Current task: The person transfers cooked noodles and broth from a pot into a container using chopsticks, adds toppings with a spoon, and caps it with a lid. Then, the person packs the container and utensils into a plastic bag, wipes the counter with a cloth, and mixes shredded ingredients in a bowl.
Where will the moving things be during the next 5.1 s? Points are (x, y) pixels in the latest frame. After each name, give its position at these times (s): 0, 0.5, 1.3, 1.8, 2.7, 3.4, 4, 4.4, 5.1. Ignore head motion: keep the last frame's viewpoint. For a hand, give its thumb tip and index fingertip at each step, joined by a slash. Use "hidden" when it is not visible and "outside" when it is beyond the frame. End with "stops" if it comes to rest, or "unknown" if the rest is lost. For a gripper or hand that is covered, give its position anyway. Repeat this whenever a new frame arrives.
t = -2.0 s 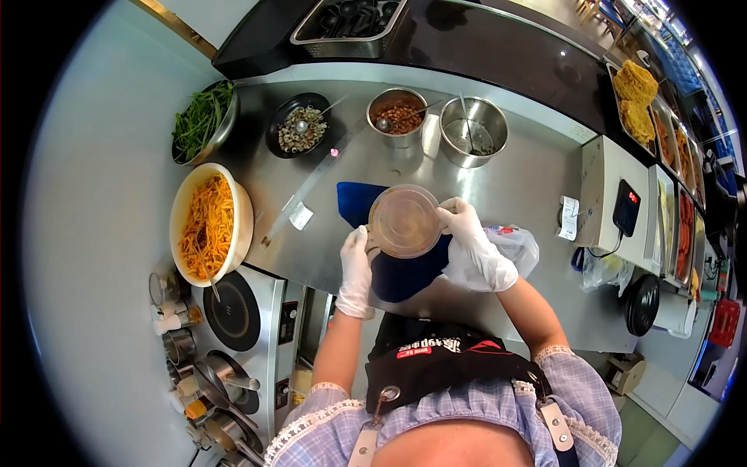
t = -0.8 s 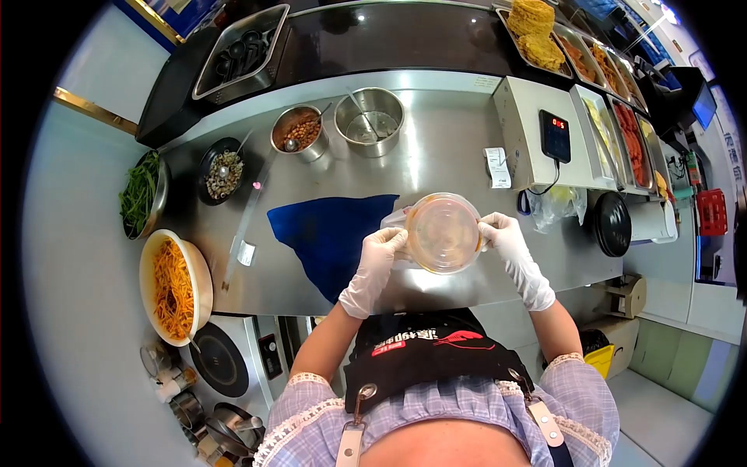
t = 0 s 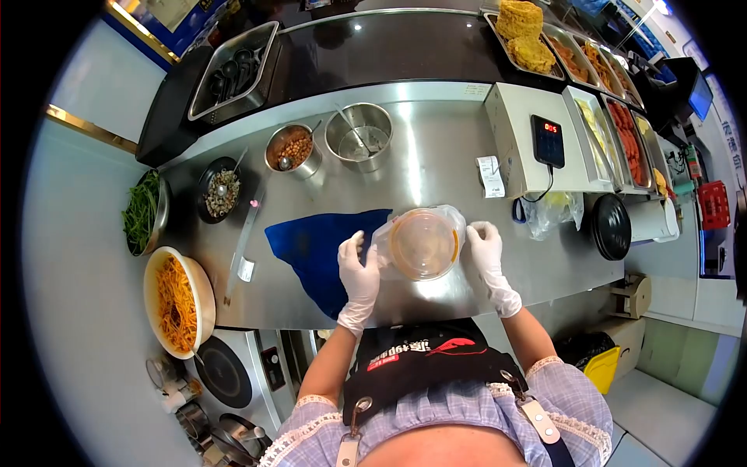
white plastic takeaway bag: (419, 242) (420, 243) (425, 243) (435, 243) (450, 243) (435, 241) stops
yellow-green utensil packet: hidden hidden hidden hidden hidden hidden (552, 230) (551, 278) (545, 261)
left hand: (375, 245)/(361, 232) (417, 206)/(415, 211) (389, 253)/(396, 254) (391, 235)/(397, 230) (414, 232)/(422, 221) (380, 234)/(382, 222) (343, 245)/(351, 235) (395, 240)/(383, 221) (489, 303)/(489, 298)
right hand: (469, 228)/(472, 227) (438, 212)/(441, 218) (471, 242)/(469, 241) (484, 229)/(483, 229) (502, 220)/(494, 232) (565, 225)/(562, 222) (557, 250)/(561, 253) (550, 268)/(555, 267) (565, 257)/(539, 233)

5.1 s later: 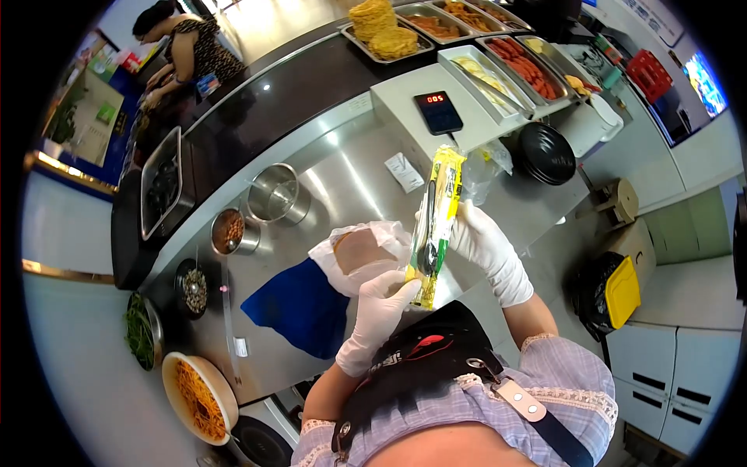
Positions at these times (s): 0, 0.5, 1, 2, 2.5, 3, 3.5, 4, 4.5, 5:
round lidded plastic food container: (361, 252) (361, 252) (361, 252) (361, 252) (307, 178) (251, 93) (252, 90) hidden hidden hidden
white plastic takeaway bag: (362, 256) (363, 263) (356, 260) (368, 255) (316, 186) (258, 96) stops
yellow-green utensil packet: (434, 226) (340, 218) (341, 265) (356, 252) (301, 174) hidden hidden hidden hidden hidden
blue cloth: (303, 307) (303, 307) (303, 307) (303, 307) (303, 307) (303, 307) (303, 307) (303, 307) (296, 305) (257, 297)
left hand: (419, 287)/(419, 283) (322, 253)/(305, 240) (310, 265)/(297, 247) (302, 262)/(298, 248) (220, 156)/(236, 145) (195, 68)/(203, 69) (206, 66)/(210, 68) (220, 245)/(218, 239) (304, 345)/(298, 341) (242, 326)/(230, 323)
right hand: (459, 211)/(428, 203) (347, 240)/(342, 235) (361, 254)/(362, 250) (393, 223)/(392, 231) (319, 99)/(318, 111) (271, 34)/(266, 42) (265, 39)/(262, 45) (330, 214)/(321, 208) (329, 289)/(327, 284) (255, 266)/(248, 253)

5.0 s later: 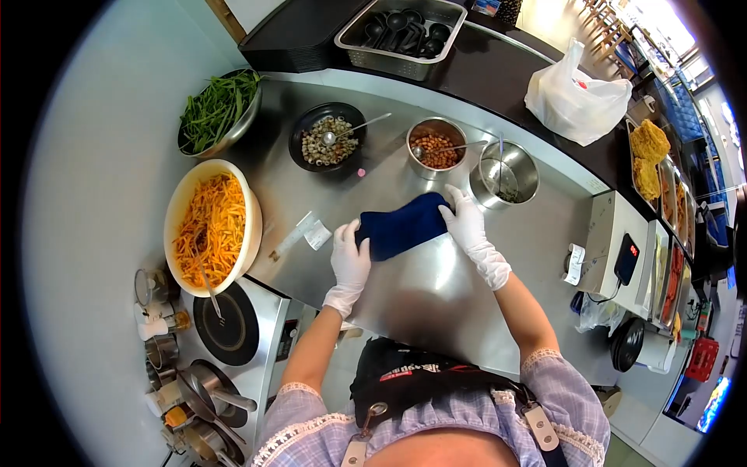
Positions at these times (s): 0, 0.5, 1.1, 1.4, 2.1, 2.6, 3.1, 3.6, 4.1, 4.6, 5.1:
blue cloth: (403, 226) (405, 233) (382, 301) (389, 306) (388, 315) stops
long white paper receipt: (317, 235) (317, 235) (317, 235) (319, 229) (327, 244) (328, 247) (351, 261) (524, 284) (596, 286) (591, 275) (606, 260)
left hand: (365, 238)/(357, 223) (392, 262)/(395, 248) (306, 251)/(305, 247) (310, 231)/(315, 238) (327, 255)/(337, 256) (311, 267)/(320, 270) (288, 240)/(302, 235) (524, 275)/(529, 269) (606, 266)/(606, 270) (603, 248)/(605, 253) (615, 235)/(615, 235)
right hand: (442, 208)/(448, 191) (394, 242)/(399, 205) (379, 320)/(365, 294) (393, 299)/(392, 279) (340, 248)/(345, 224) (325, 252)/(332, 258) (356, 270)/(358, 278) (531, 305)/(518, 301) (606, 309)/(612, 287) (586, 298)/(581, 290) (608, 285)/(606, 277)

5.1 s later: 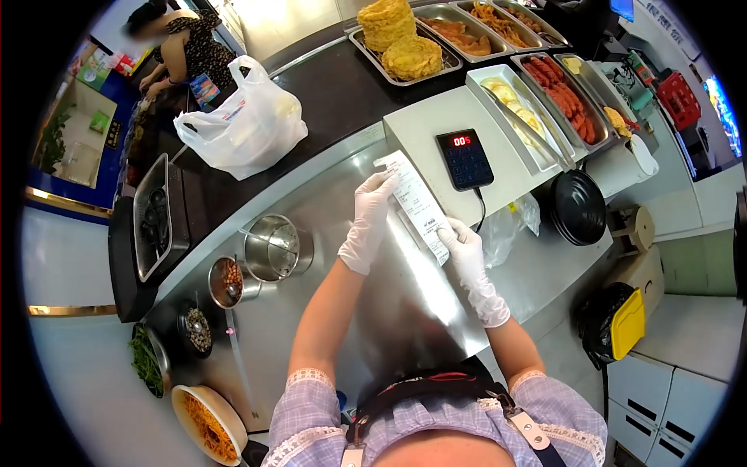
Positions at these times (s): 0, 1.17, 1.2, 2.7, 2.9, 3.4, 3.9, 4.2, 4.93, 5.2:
blue cloth: (341, 400) (341, 400) (341, 400) (275, 364) (313, 391) (236, 374) (253, 404) (237, 389) (238, 387) (231, 373)
long white paper receipt: (417, 207) (410, 216) (410, 215) (411, 226) stops
left hand: (395, 178)/(399, 175) (399, 196)/(397, 192) (397, 196)/(393, 190) (256, 422)/(245, 420) (256, 418)/(250, 418) (234, 448)/(235, 441) (219, 454)/(220, 449) (219, 457)/(220, 451) (222, 455)/(222, 449) (232, 446)/(232, 438)
right hand: (441, 230)/(436, 221) (430, 242)/(434, 226) (430, 243)/(435, 227) (263, 395)/(250, 384) (293, 417)/(284, 418) (219, 384)/(206, 378) (248, 429)/(234, 425) (229, 406)/(217, 399) (219, 396)/(208, 391) (217, 380)/(209, 379)

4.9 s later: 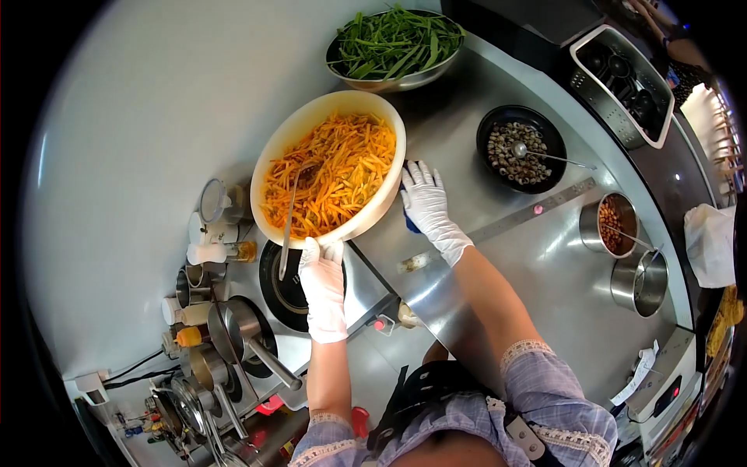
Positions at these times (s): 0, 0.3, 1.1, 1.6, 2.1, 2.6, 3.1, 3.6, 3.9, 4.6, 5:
blue cloth: (416, 205) (454, 205) (561, 288) (593, 300) (626, 356) (601, 361) (650, 279) (625, 325) (643, 324) (516, 332) (608, 383)
steel pot of chopped herbs with spoon: (640, 283) (640, 283) (640, 283) (640, 283) (640, 283) (628, 308) (533, 316) (535, 319) (524, 316) (465, 309) (522, 314)
left hand: (307, 239)/(313, 229) (333, 247)/(342, 236) (416, 269)/(411, 260) (450, 253)/(446, 240) (629, 288)/(618, 285) (616, 316)/(612, 318) (501, 341)/(505, 335) (501, 342)/(510, 337) (489, 339)/(497, 335) (427, 338)/(432, 332) (486, 338)/(494, 333)
right hand: (405, 190)/(403, 167) (457, 198)/(451, 182) (542, 301)/(553, 281) (574, 308)/(590, 293) (626, 355)/(641, 343) (590, 365)/(600, 348) (641, 278)/(652, 267) (618, 334)/(628, 318) (649, 325)/(651, 315) (503, 340)/(504, 331) (604, 389)/(612, 381)

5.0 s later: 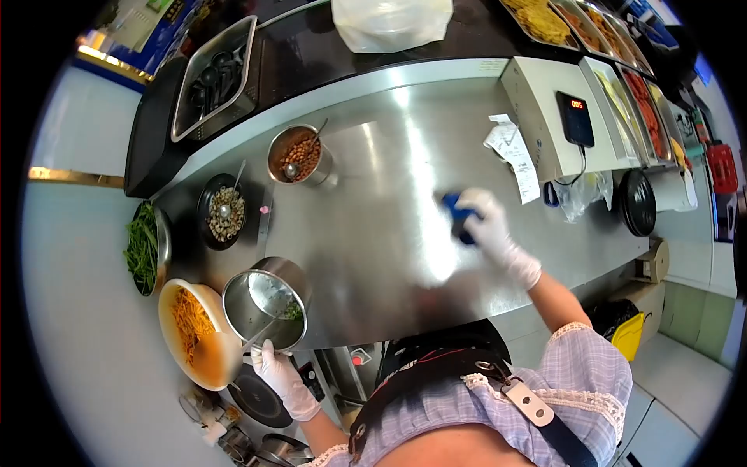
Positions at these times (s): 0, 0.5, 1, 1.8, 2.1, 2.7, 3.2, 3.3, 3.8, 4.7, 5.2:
blue cloth: (460, 217) (441, 223) (436, 218) (584, 244) (581, 245) (569, 251) (533, 268) (527, 271) (516, 271) (511, 287) (503, 274)
steel pot of chopped herbs with spoon: (265, 307) (301, 271) (322, 250) (380, 197) (395, 184) stops
left hand: (266, 340)/(263, 334) (290, 307)/(290, 303) (308, 282)/(309, 283) (362, 224)/(360, 227) (379, 213)/(381, 219) (345, 270)/(351, 269) (371, 277)/(377, 275) (378, 277)/(385, 274) (410, 274)/(417, 270) (472, 272)/(476, 271) (489, 276)/(495, 272)
right hand: (467, 222)/(460, 210) (450, 233)/(441, 221) (451, 232)/(439, 220) (577, 252)/(586, 242) (574, 253)/(582, 244) (564, 254)/(573, 246) (526, 277)/(533, 266) (519, 279)/(525, 269) (529, 265)/(500, 252) (517, 268)/(498, 277) (498, 279)/(504, 254)

